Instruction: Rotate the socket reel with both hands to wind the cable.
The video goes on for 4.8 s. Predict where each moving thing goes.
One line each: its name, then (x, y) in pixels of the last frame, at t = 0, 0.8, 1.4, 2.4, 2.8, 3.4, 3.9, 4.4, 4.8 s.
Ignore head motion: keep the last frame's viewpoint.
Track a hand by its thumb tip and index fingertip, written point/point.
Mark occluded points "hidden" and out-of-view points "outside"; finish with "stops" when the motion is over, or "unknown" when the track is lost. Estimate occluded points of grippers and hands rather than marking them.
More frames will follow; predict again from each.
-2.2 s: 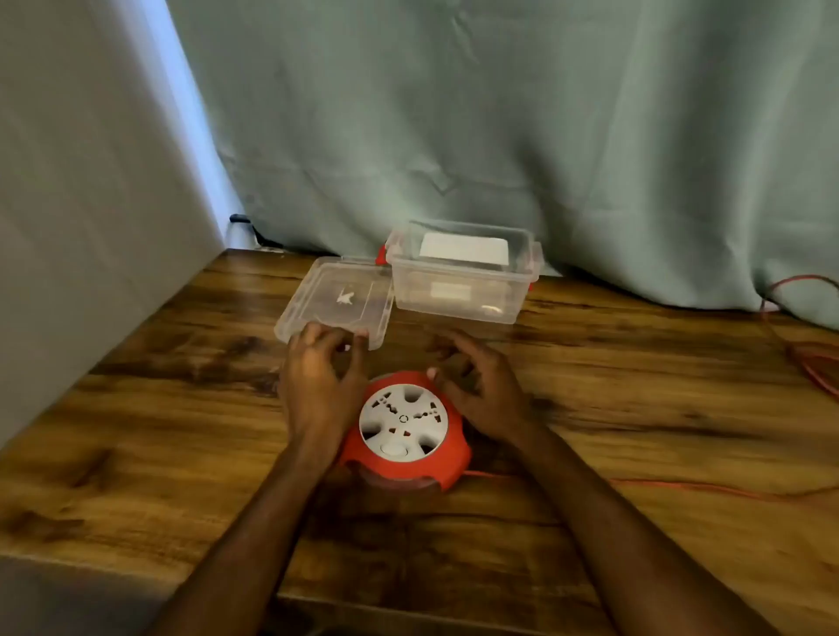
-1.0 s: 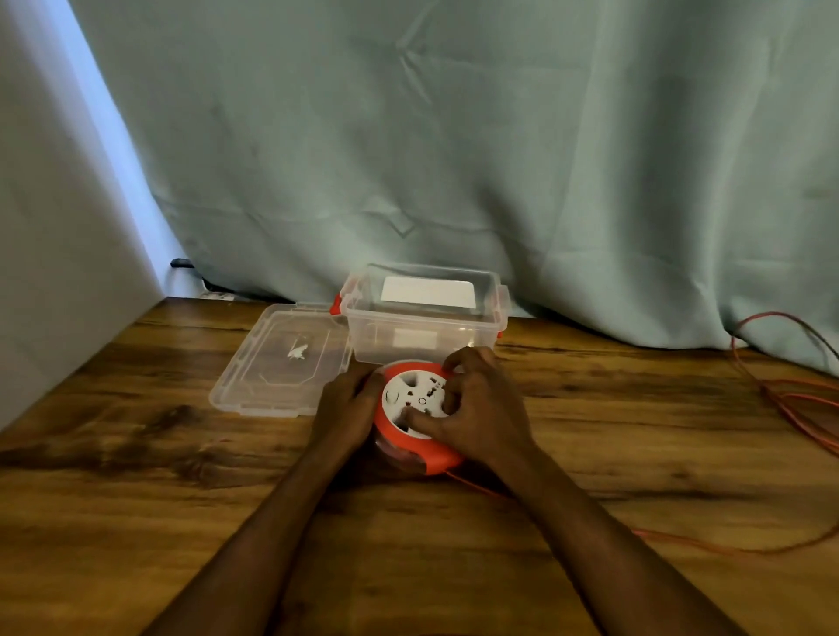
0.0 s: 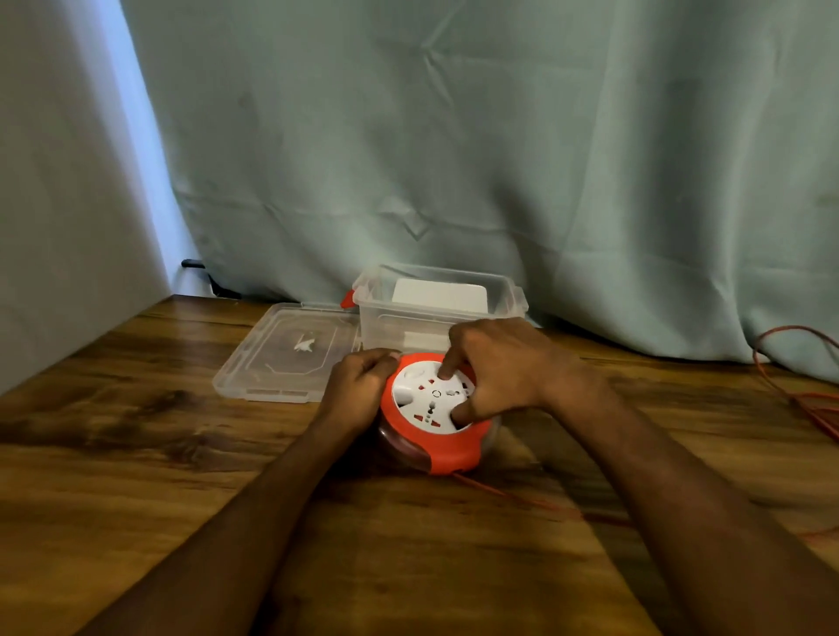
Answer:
right hand: (447, 415)/(439, 367) (459, 402)/(428, 367) (426, 412)/(462, 381) (436, 411)/(448, 383) (432, 384)/(449, 387) (451, 406)/(428, 368) (415, 405)/(457, 386) (458, 398)/(418, 364) (456, 404)/(422, 369)

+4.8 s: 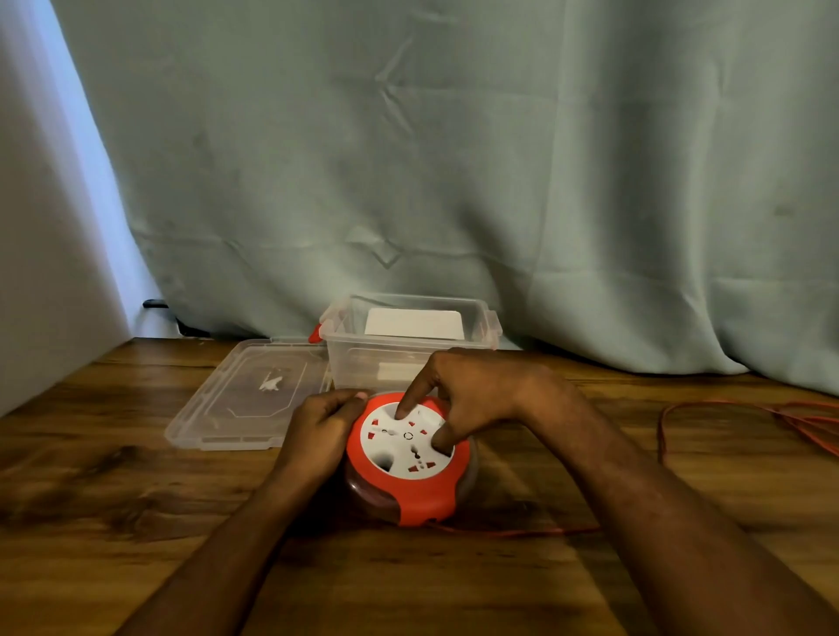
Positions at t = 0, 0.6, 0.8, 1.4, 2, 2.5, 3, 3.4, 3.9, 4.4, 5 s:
right hand: (429, 441)/(392, 404) (379, 444)/(429, 439) (432, 429)/(397, 410) (407, 452)/(422, 418) (399, 428)/(422, 430) (429, 441)/(394, 405) (400, 455)/(434, 425) (393, 454)/(417, 410) (432, 426)/(394, 397) (436, 435)/(390, 403) (410, 455)/(424, 420)

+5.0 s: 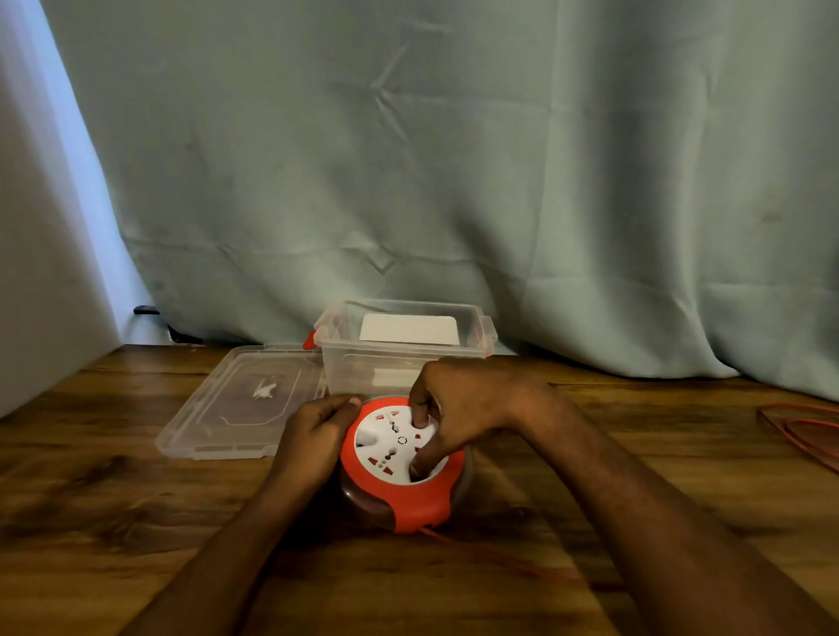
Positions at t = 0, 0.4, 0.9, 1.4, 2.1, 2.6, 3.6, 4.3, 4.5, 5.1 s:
right hand: (406, 463)/(420, 427) (387, 462)/(430, 431) (429, 442)/(387, 412) (412, 459)/(404, 417) (415, 434)/(408, 426) (431, 442)/(387, 413) (430, 441)/(398, 417) (402, 466)/(429, 433) (388, 462)/(429, 436) (432, 447)/(386, 417)

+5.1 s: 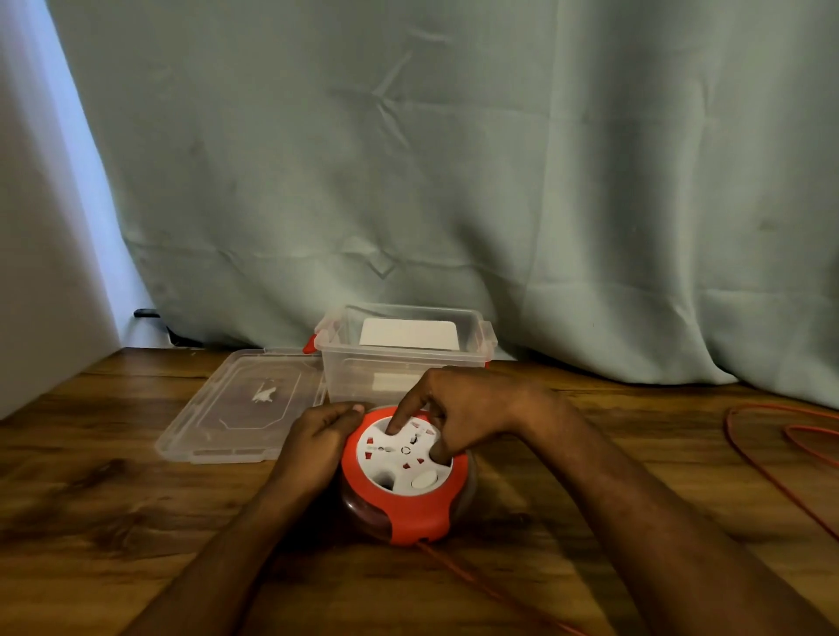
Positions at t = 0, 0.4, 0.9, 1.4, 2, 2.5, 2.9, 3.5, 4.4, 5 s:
right hand: (431, 452)/(386, 422) (406, 468)/(413, 433) (408, 446)/(407, 430) (433, 449)/(386, 421) (398, 475)/(432, 441) (411, 443)/(404, 432) (432, 453)/(388, 420) (401, 475)/(431, 443) (438, 445)/(390, 423) (406, 469)/(409, 431)

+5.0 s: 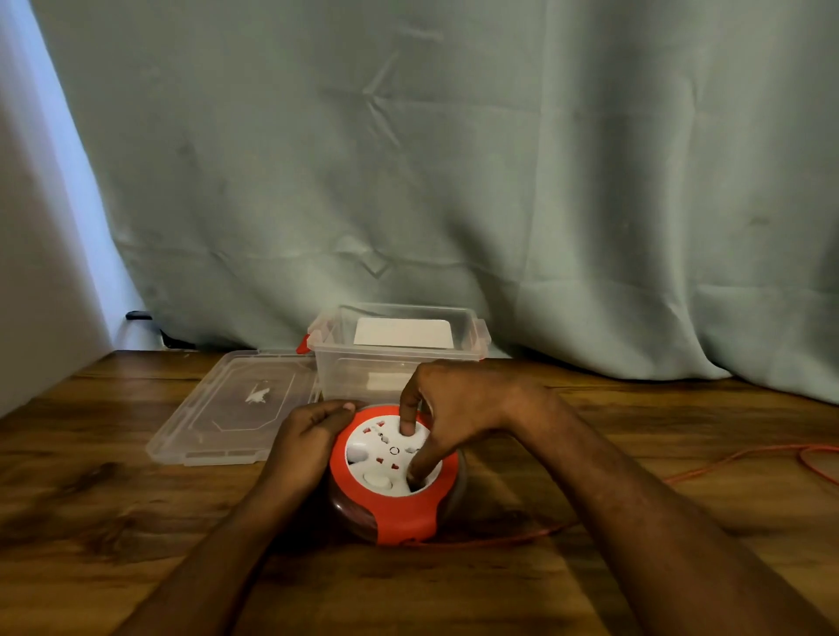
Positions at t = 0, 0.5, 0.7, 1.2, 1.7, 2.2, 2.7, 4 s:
right hand: (400, 468)/(403, 429) (380, 466)/(418, 448) (395, 452)/(406, 450) (426, 456)/(384, 428) (389, 471)/(421, 445) (423, 443)/(386, 423) (428, 457)/(380, 431) (427, 451)/(373, 436)

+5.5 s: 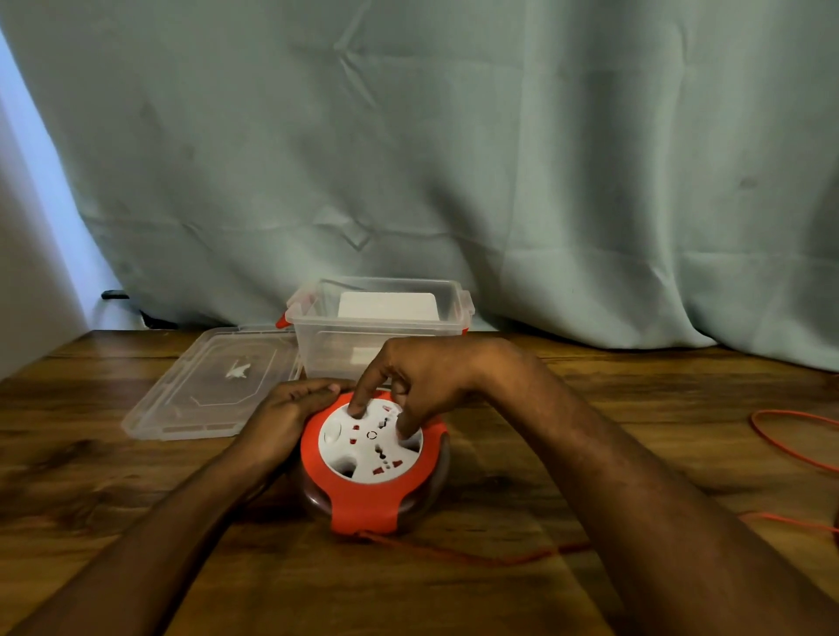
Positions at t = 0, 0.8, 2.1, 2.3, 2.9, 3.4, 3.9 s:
orange and white socket reel with cable: (374, 455) (373, 455) (376, 444) (380, 439) (373, 447) stops
left hand: (333, 383)/(364, 387) (333, 379)/(358, 383) (325, 377)/(350, 381) (323, 378)/(349, 380) (330, 381)/(349, 397) stops
right hand: (406, 424)/(361, 400) (346, 456)/(375, 430) (381, 447)/(383, 407) (372, 448)/(410, 416) (354, 450)/(396, 419) (393, 427)/(365, 400) (392, 433)/(373, 402)

